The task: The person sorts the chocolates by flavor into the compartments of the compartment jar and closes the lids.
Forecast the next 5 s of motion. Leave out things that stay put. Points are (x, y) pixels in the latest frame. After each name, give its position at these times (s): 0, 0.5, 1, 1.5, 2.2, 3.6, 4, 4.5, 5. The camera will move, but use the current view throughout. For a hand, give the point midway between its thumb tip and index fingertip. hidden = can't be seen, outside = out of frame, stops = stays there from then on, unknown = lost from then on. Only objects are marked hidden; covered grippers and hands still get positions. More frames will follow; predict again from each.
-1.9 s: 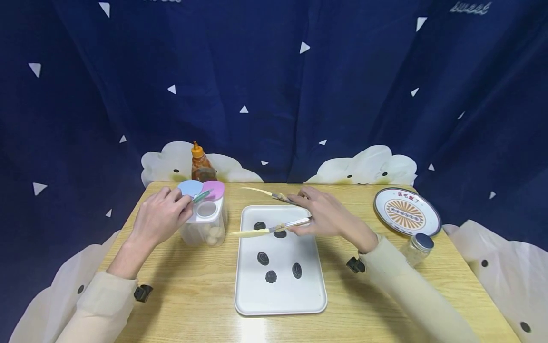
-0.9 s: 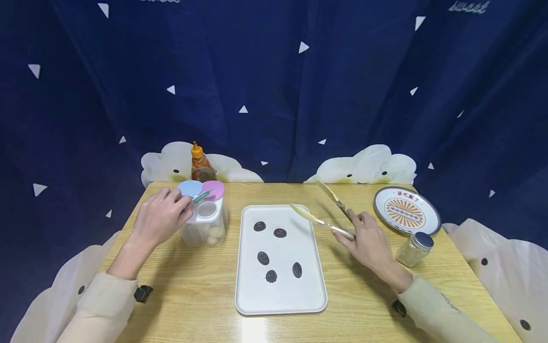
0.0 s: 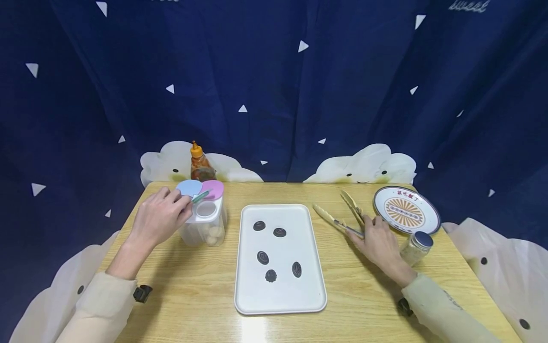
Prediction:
left hand: (190, 204) (190, 204) (190, 204) (190, 203) (190, 205) (202, 216) (203, 216) (203, 219) (204, 215)
right hand: (359, 227) (358, 231) (326, 215) (270, 204) (216, 197) (214, 210) (215, 210) (215, 212) (215, 207)

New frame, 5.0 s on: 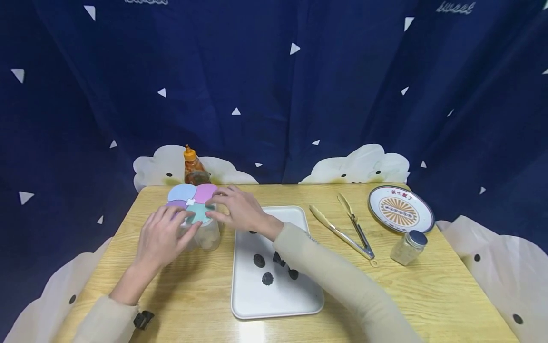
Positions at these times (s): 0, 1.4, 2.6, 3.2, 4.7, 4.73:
left hand: (198, 219) (197, 220) (180, 221) (179, 219) (181, 212) (181, 211)
right hand: (209, 210) (209, 199) (209, 220) (206, 223) (201, 211) (201, 210)

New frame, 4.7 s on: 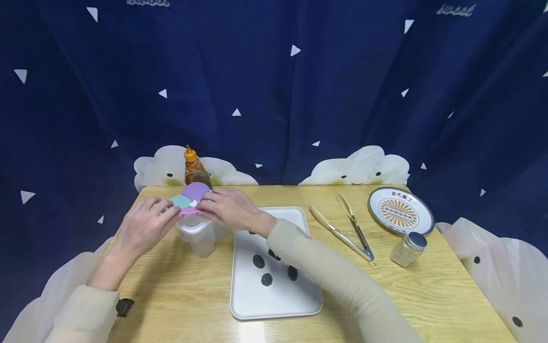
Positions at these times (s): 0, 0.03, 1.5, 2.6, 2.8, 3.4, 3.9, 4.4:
metal tongs with yellow tips: (345, 229) (345, 229) (345, 229) (344, 226) (344, 226) (342, 221) (341, 221) (325, 235)
right hand: (201, 211) (201, 210) (311, 218) (351, 232) (350, 233) (352, 225) (351, 226) (338, 238)

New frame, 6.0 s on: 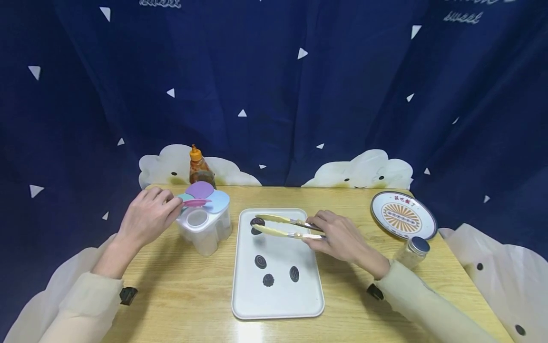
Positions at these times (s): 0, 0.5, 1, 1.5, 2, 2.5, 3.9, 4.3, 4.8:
metal tongs with yellow tips: (295, 229) (251, 217) (234, 216) (258, 219) (286, 227) (287, 231) (240, 217) (237, 218) (270, 228)
dark oval chocolate: (258, 223) (210, 215) (198, 219) (206, 247) (206, 247) (206, 247) (206, 247) hidden hidden
dark swirled oval chocolate: (256, 232) (256, 232) (256, 232) (256, 232) (256, 232) (256, 229) (199, 214) hidden hidden
right hand: (308, 232) (267, 220) (250, 217) (275, 222) (299, 229) (299, 233) (256, 219) (253, 219) (286, 231)

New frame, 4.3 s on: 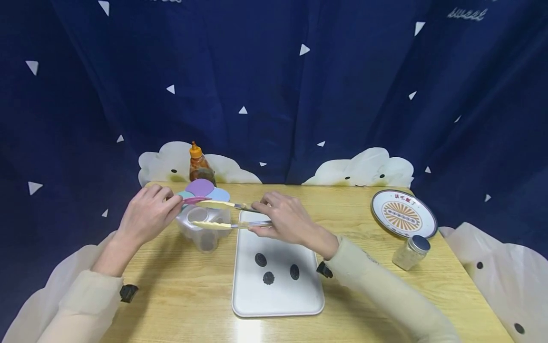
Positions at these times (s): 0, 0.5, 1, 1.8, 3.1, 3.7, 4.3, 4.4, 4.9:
metal tongs with yellow tips: (238, 216) (270, 226) (292, 254) (293, 259) (235, 212) (248, 220) (298, 255) (301, 260) (299, 278)
dark patterned oval chocolate: (260, 259) (260, 259) (260, 259) (261, 258) (198, 213) hidden hidden hidden hidden
right hand: (253, 218) (287, 230) (306, 256) (306, 259) (251, 214) (266, 221) (315, 255) (319, 261) (316, 279)

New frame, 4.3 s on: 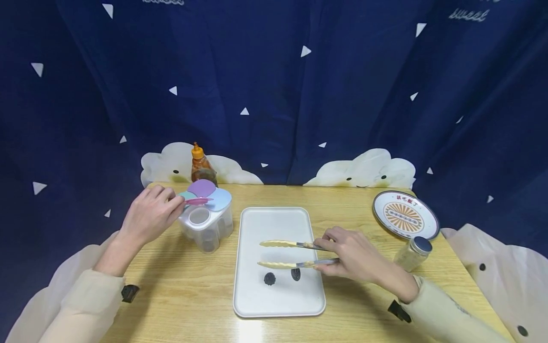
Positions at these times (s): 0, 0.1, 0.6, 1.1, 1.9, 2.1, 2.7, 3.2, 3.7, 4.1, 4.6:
metal tongs with yellow tips: (300, 255) (303, 260) (300, 279) (300, 278) (267, 226) (252, 218) (236, 213) (261, 222) (311, 251) (324, 271) (329, 275)
dark round fluted chocolate: (270, 278) (270, 278) (270, 278) (269, 278) (228, 222) (215, 217) (200, 215) hidden hidden hidden hidden
right hand: (317, 256) (321, 262) (318, 279) (316, 277) (284, 229) (270, 221) (252, 215) (278, 225) (327, 253) (341, 273) (345, 277)

